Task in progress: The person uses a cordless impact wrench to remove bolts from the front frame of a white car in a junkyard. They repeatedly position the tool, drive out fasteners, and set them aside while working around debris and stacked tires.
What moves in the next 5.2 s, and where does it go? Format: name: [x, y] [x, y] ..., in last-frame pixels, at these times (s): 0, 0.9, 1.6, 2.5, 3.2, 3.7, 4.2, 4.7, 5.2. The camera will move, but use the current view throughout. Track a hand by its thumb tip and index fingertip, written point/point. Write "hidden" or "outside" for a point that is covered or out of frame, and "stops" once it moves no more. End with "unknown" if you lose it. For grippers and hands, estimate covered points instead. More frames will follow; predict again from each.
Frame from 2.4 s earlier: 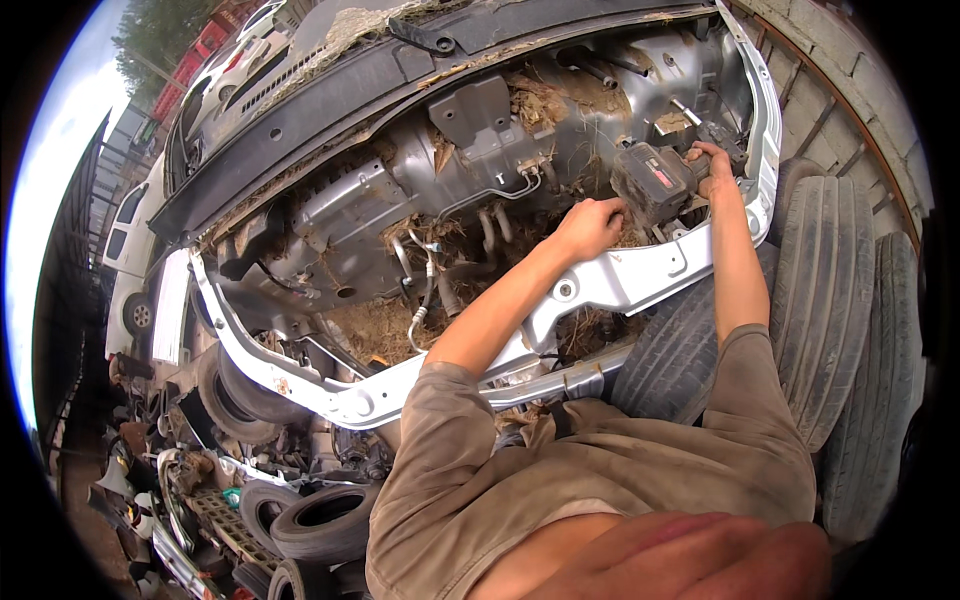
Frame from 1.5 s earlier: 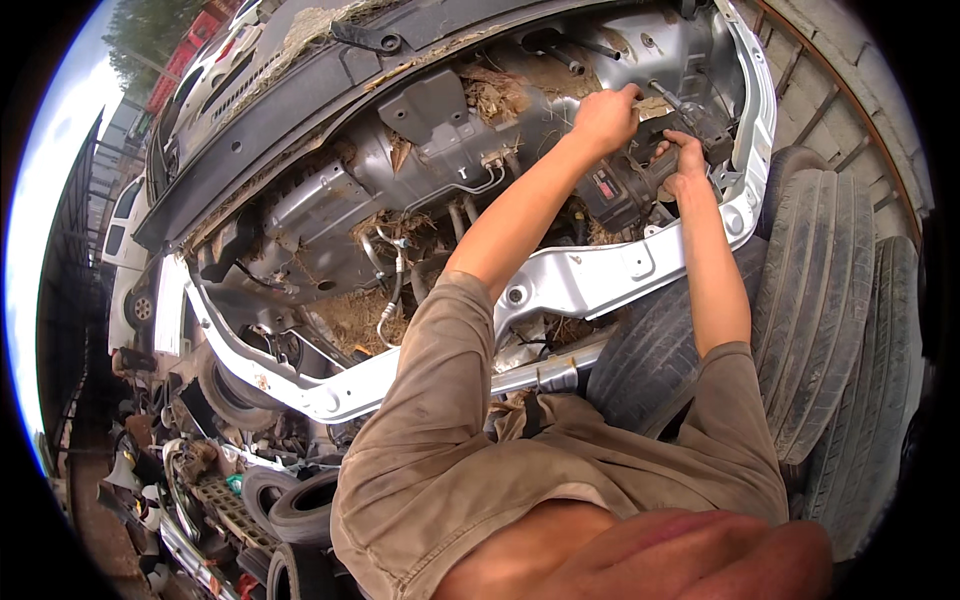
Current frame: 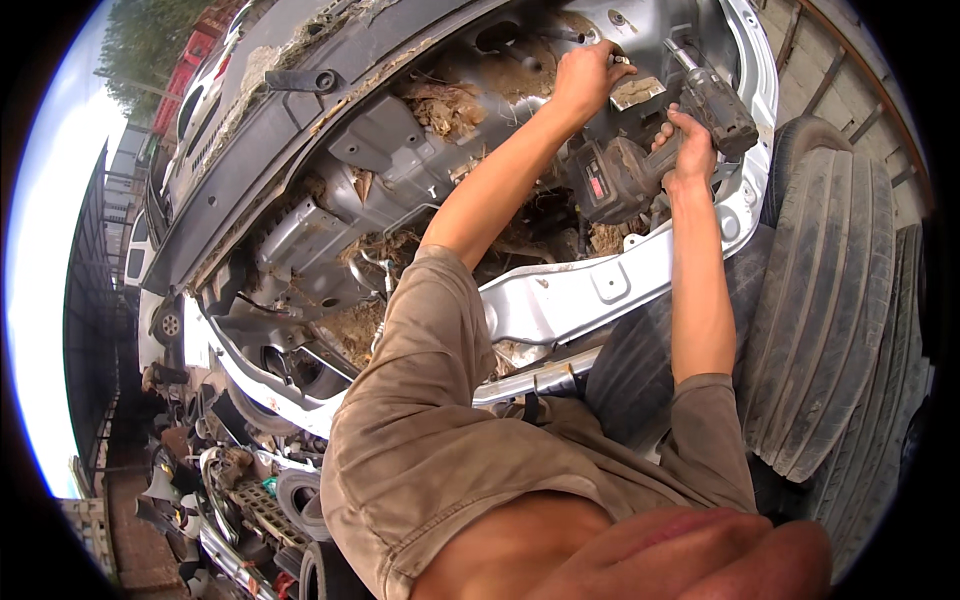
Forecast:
cordless impact wrench: [667, 147] [653, 154] [674, 138] [611, 178] [640, 163] [637, 174] [640, 170] [648, 153] [639, 148]
small metal bolts: hidden [395, 227] hidden [433, 229] [433, 241] hidden hidden hidden hidden
left hand: [636, 74]/[612, 62] [374, 205]/[394, 212] [423, 214]/[420, 227] [417, 224]/[441, 229] [428, 221]/[429, 252] [460, 226]/[471, 255] [489, 258]/[486, 258] stops
right hand: [673, 111]/[670, 106] [663, 108]/[655, 109] [705, 102]/[701, 105] [636, 121]/[634, 133] [655, 120]/[656, 128] [648, 127]/[644, 129] [654, 124]/[646, 125] [663, 111]/[655, 111] [652, 111]/[647, 113]

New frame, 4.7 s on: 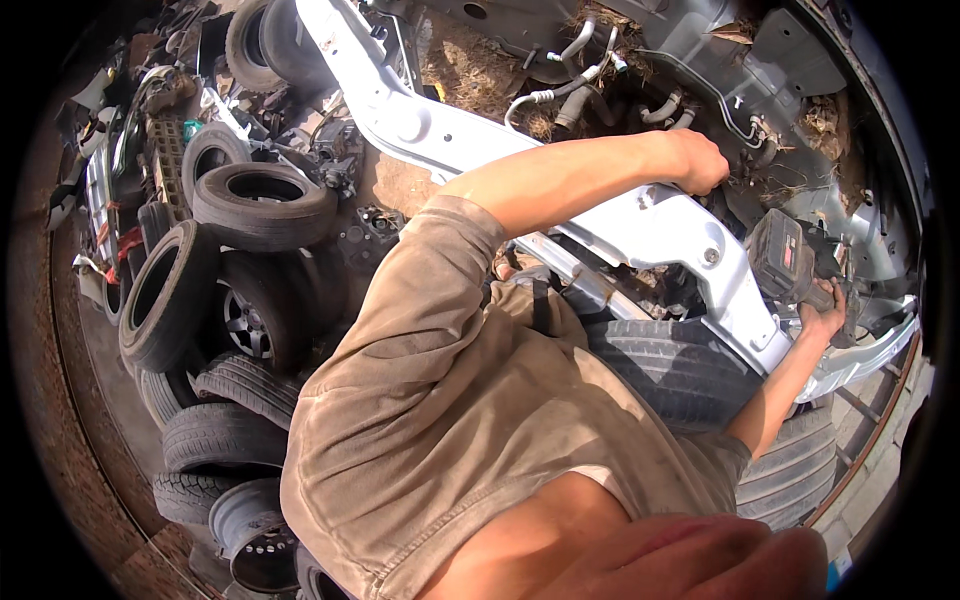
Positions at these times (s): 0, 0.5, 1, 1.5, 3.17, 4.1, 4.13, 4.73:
left hand: [707, 187]/[709, 183] [698, 185]/[702, 179] [699, 183]/[699, 178] [687, 186]/[687, 181] [672, 179]/[676, 167] stops
right hand: [836, 286]/[834, 278] [836, 278]/[833, 274] [833, 276]/[831, 274] [835, 284]/[833, 280] [839, 284]/[841, 277] [834, 276]/[837, 268] [832, 274]/[835, 265] [830, 268]/[832, 255]

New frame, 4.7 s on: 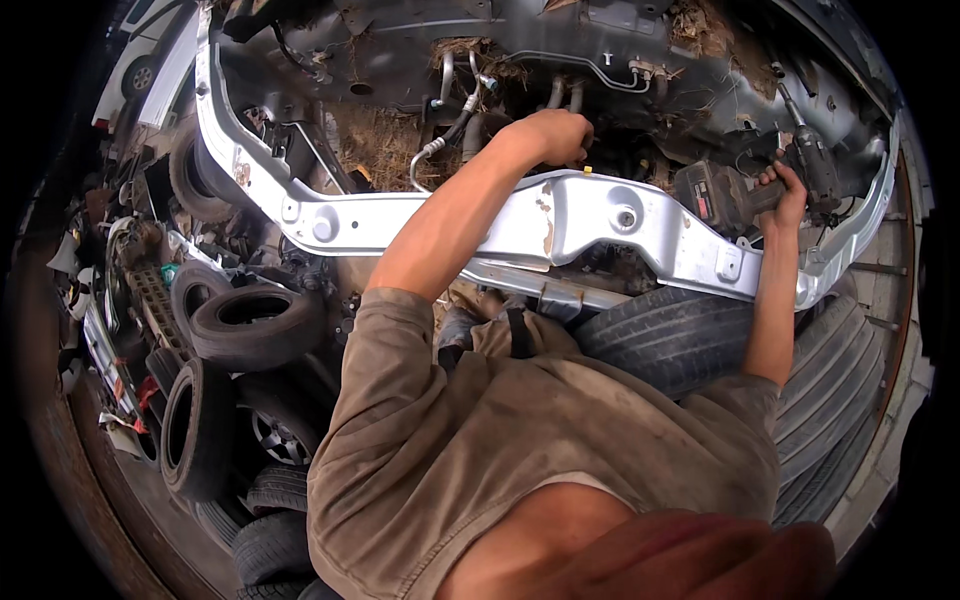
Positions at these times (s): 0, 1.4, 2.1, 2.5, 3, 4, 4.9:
cordless impact wrench: [758, 192] [760, 182] [774, 172] [774, 173] [769, 186] [763, 193] [592, 87]
left hand: [581, 158]/[583, 145] [581, 157]/[583, 145] [605, 142]/[603, 134] [598, 137]/[603, 132] [486, 90]/[486, 82] [458, 136]/[457, 130] [485, 49]/[501, 81]
right hand: [776, 161]/[773, 148] [772, 158]/[765, 140] [778, 156]/[772, 141] [776, 157]/[771, 140] [772, 174]/[767, 155] [749, 181]/[746, 166] [589, 116]/[584, 93]

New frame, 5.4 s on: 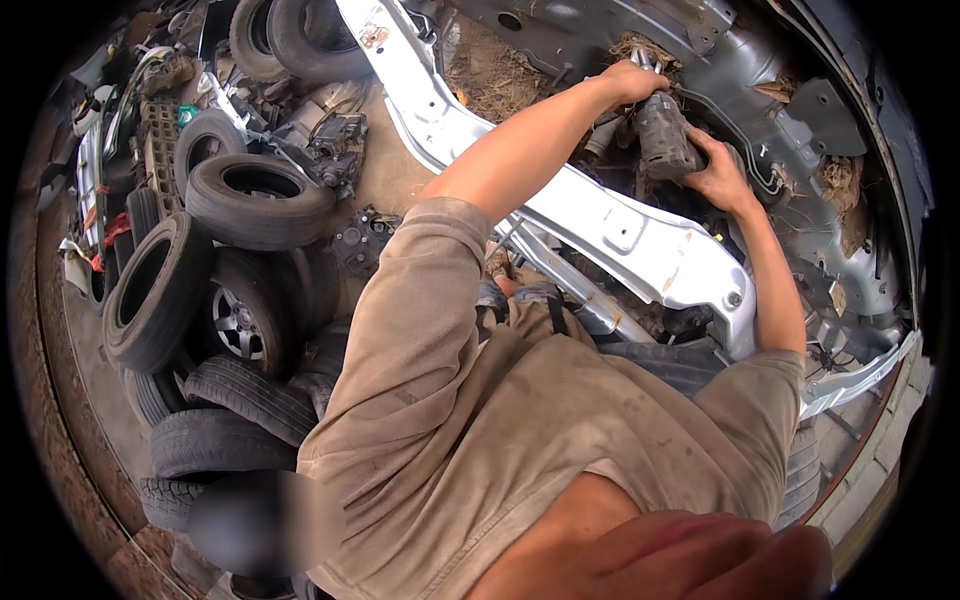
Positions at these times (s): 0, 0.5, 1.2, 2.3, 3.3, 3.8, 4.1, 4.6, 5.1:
cordless impact wrench: [663, 138] [646, 141] [635, 130] [622, 131] [635, 138] [684, 145] [765, 187] [812, 257] [803, 247]
left hand: [663, 85]/[651, 95] [662, 100]/[636, 93] [648, 93]/[623, 81] [653, 84]/[629, 67] [653, 72]/[632, 54] [670, 31]/[664, 44] [629, 5]/[638, 15] [646, 11]/[658, 22] [651, 23]/[640, 27]
right hand: [680, 176]/[677, 127] [660, 173]/[661, 128] [646, 162]/[655, 126] [633, 160]/[640, 134] [647, 176]/[656, 137] [684, 181]/[691, 130] [739, 208]/[755, 171] [823, 242]/[825, 208] [838, 225]/[829, 211]

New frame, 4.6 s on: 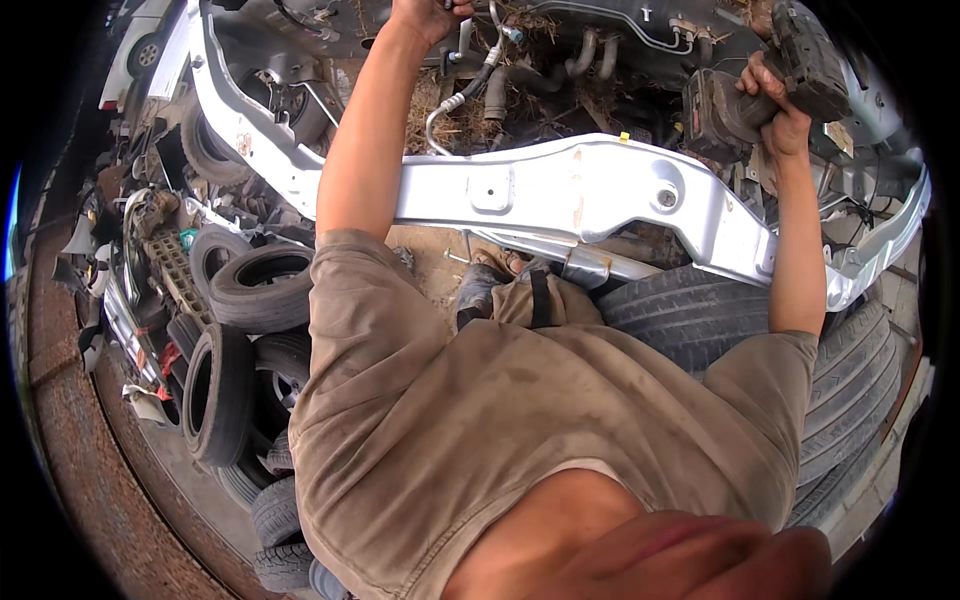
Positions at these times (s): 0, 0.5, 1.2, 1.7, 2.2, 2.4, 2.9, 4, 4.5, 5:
cordless impact wrench: [765, 97] [760, 94] [757, 98] [756, 96] [757, 96] [758, 96] [783, 92] [414, 94] [468, 187] [396, 217]
small metal bolts: hidden hidden hidden hidden hidden hidden hidden [369, 358] [397, 399] [310, 299]
left hand: outside outside outside outside/[485, 1] [493, 26]/[493, 29] [492, 24]/[494, 28] outside [357, 352]/[356, 350] [386, 393]/[384, 389] [307, 292]/[310, 287]
right hand: [766, 72]/[749, 32] [782, 46]/[766, 36] [778, 47]/[764, 38] [777, 47]/[763, 37] [778, 48]/[763, 37] [779, 48]/[765, 38] [802, 51]/[786, 42] [373, 59]/[362, 2] [502, 219]/[498, 177] [398, 286]/[408, 217]

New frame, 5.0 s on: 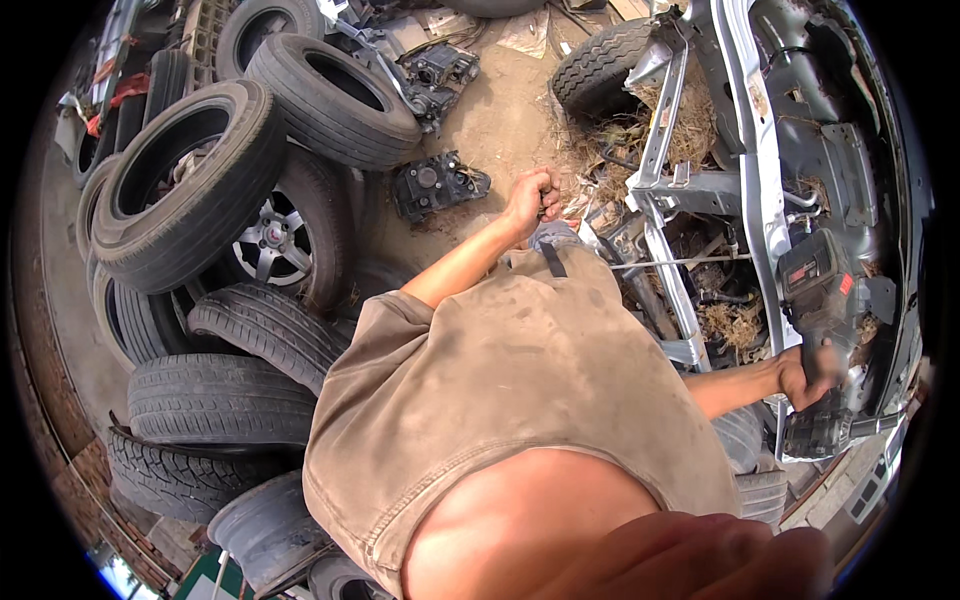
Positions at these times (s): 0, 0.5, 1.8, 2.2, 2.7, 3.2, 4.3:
cordless impact wrench: [818, 337] [737, 247] [717, 102] stops
small metal bolts: [543, 202] [628, 132] hidden hidden hidden hidden hidden
left hand: [551, 195]/[558, 193] [620, 114]/[631, 121] [695, 64]/[696, 77] [700, 68]/[701, 73] [705, 67]/[702, 66] [696, 70]/[691, 69] [676, 53]/[677, 59]
right hand: [828, 384]/[848, 373] [729, 251]/[732, 211] [702, 100]/[691, 99] [713, 91]/[702, 92] stops

